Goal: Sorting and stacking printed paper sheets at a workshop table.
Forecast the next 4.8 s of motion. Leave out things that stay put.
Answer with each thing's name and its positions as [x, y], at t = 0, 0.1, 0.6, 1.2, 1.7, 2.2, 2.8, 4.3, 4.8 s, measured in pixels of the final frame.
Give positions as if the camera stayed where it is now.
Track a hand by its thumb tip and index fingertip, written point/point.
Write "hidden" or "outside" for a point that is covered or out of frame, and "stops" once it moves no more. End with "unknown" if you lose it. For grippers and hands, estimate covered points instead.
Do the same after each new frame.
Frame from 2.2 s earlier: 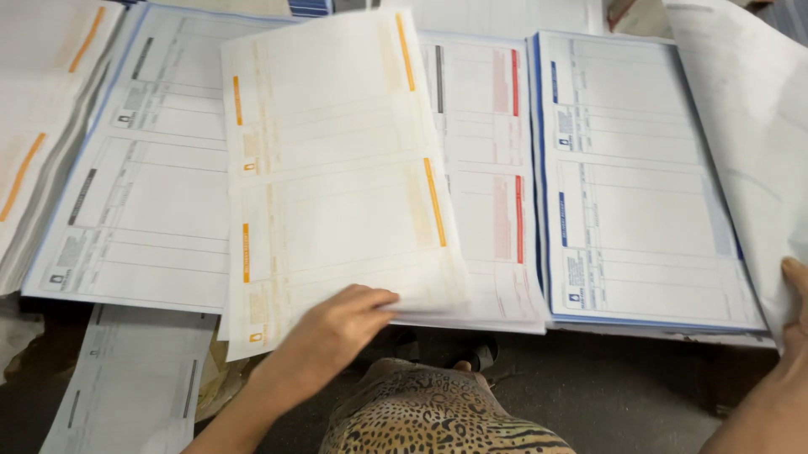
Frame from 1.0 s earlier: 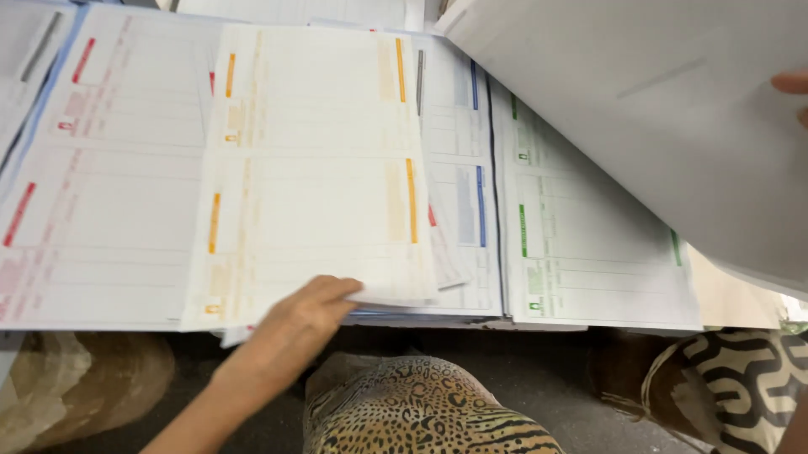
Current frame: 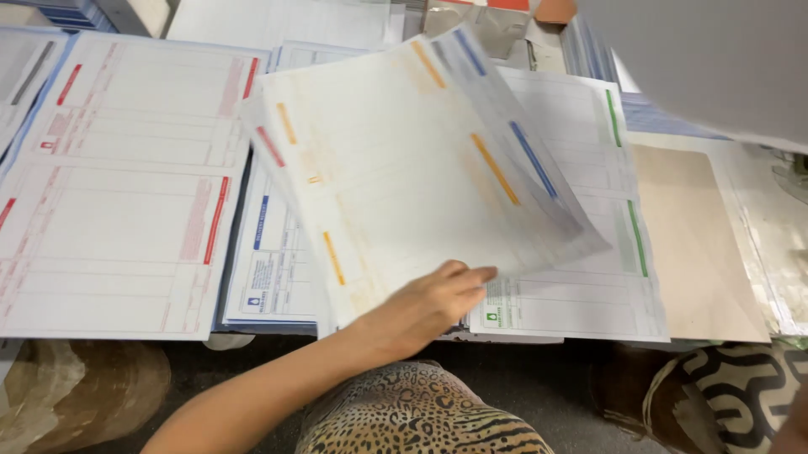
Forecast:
bundle of collated printed forms: [707, 63] [665, 30] [475, 241] [492, 174] [494, 220] [516, 207] [450, 234] [463, 144] [435, 169]
set of forms with orange-printed top sheet: [398, 177] [419, 179] [473, 194] hidden hidden hidden hidden hidden hidden
green-printed form sheet: [581, 202] [581, 202] hidden hidden [478, 342] [445, 339] stops
left hand: [455, 303]/[473, 296] [473, 315]/[486, 302] [494, 331]/[476, 324] [447, 184]/[424, 166] [330, 129]/[327, 95] [239, 101]/[295, 117] [327, 163]/[335, 115] [214, 69]/[160, 16] [229, 153]/[162, 69]
right hand: [709, 190]/[716, 137] [631, 224]/[633, 175] [528, 249]/[505, 252] [507, 191]/[515, 158] [499, 196]/[484, 170] [710, 127]/[742, 60] [588, 213]/[606, 182] [699, 191]/[730, 178] [618, 229]/[691, 187]

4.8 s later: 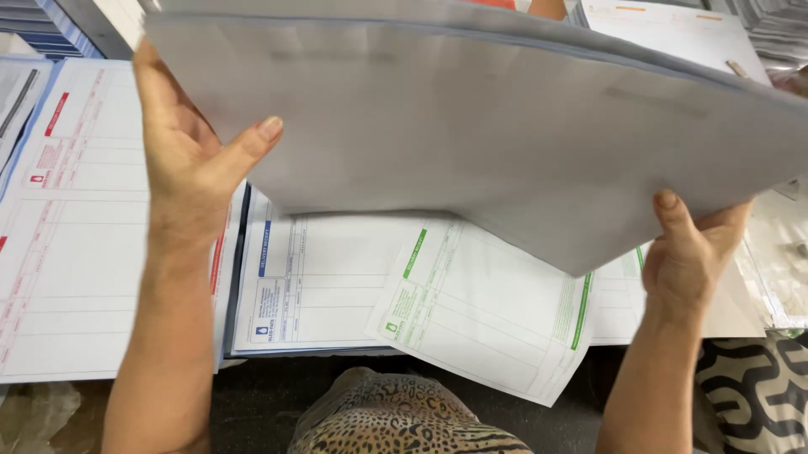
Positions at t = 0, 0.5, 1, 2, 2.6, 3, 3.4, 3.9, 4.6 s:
bundle of collated printed forms: [473, 132] [474, 120] [441, 209] [560, 150] [714, 236] [663, 238] [667, 210] hidden hidden
green-printed form sheet: [492, 303] [492, 303] [492, 303] [492, 303] [547, 210] [553, 205] [529, 218] [383, 217] hidden
left hand: [276, 122]/[217, 37] [272, 124]/[264, 99] [335, 156]/[328, 130] [426, 68]/outside [546, 273]/[554, 236] [547, 272]/[554, 231] [534, 269]/[543, 237] [110, 277]/[113, 247] outside
right hand: [654, 185]/[723, 143] [626, 195]/[650, 175] [561, 202]/[571, 180] [710, 222]/[720, 203] [732, 325]/[758, 317] [683, 309]/[696, 306] [685, 208]/[685, 203] [205, 152]/[236, 146] outside

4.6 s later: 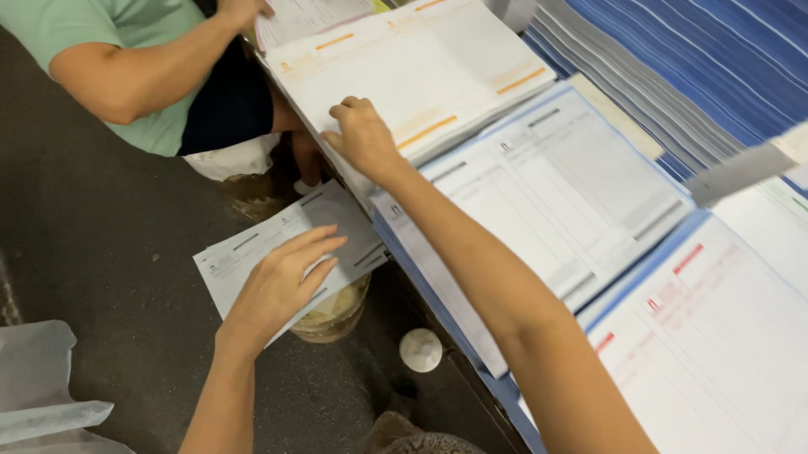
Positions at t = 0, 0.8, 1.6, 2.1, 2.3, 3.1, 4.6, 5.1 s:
set of forms with orange-printed top sheet: [410, 76] [395, 48] [451, 182] [466, 194] [475, 196] [583, 284] [592, 370] [580, 367]
set of forms with orange-printed top sheet: hidden [314, 71] [330, 70] [336, 73] [331, 60] [418, 161] [405, 144] [417, 155]
left hand: [332, 262]/[341, 241] [267, 127]/[282, 117] [264, 92]/[249, 87] [251, 109]/[260, 97] [240, 54]/[235, 47] [341, 254]/[358, 256] [356, 185]/[372, 154] [385, 204]/[405, 181]
right hand: [326, 137]/[335, 120] [420, 16]/outside [367, 274]/[376, 262] [391, 252]/[401, 265] [487, 216]/[493, 202] [621, 445]/[609, 437] [482, 442]/[475, 416] [454, 436]/[467, 446]

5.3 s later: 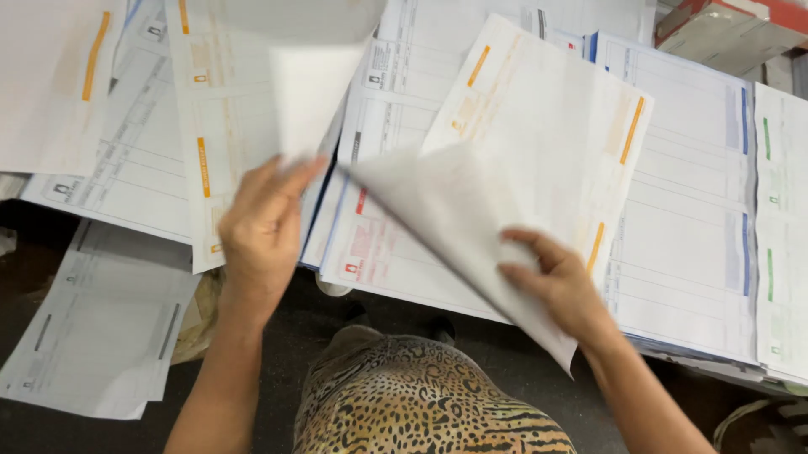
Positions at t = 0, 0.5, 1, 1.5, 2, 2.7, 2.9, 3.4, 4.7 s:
set of forms with orange-printed top sheet: [530, 183] [637, 206] [649, 199] [627, 208] [629, 130] [638, 199] [635, 195] [715, 192] outside
set of forms with orange-printed top sheet: [271, 101] [396, 145] [382, 127] [383, 133] [380, 132] [380, 124] [374, 124] [429, 125] [630, 193]
left hand: [293, 189]/[314, 160] [420, 299]/[427, 285] [400, 279]/[400, 257] [396, 279]/[404, 262] [399, 275]/[401, 265] [401, 265]/[397, 261] [391, 252]/[390, 246] [395, 226]/[406, 195] [611, 347]/[612, 331]
right hand: [504, 270]/[502, 236] [657, 341]/[648, 300] [599, 345]/[581, 322] [643, 312]/[633, 277] [558, 258]/[566, 228] [566, 339]/[570, 316] [609, 316]/[605, 302] [697, 318]/[695, 271] outside

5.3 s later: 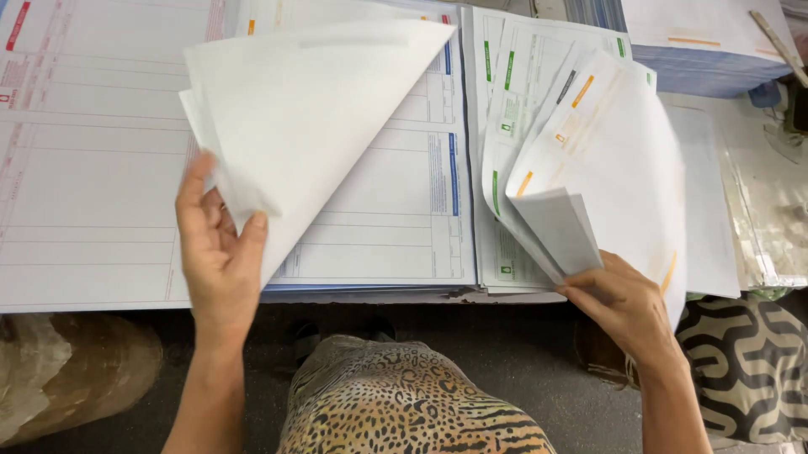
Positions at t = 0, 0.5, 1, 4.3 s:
set of forms with orange-printed top sheet: [600, 183] [665, 150] [523, 201] hidden
set of forms with orange-printed top sheet: [303, 120] [449, 131] [512, 128] hidden
left hand: [265, 212]/[245, 178] [494, 274]/[503, 270] [530, 266]/[526, 265] outside
right hand: [570, 291]/[569, 282] [671, 93]/[647, 32] [584, 205]/[548, 202] unknown

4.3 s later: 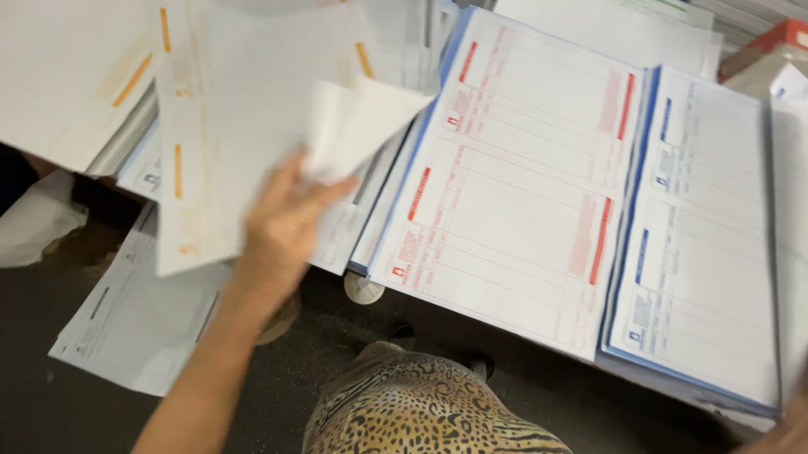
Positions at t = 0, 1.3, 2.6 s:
set of forms with orange-printed top sheet: [265, 113] [552, 170] [792, 252]
left hand: [312, 192]/[338, 174] [574, 304]/[621, 298] [804, 405]/outside

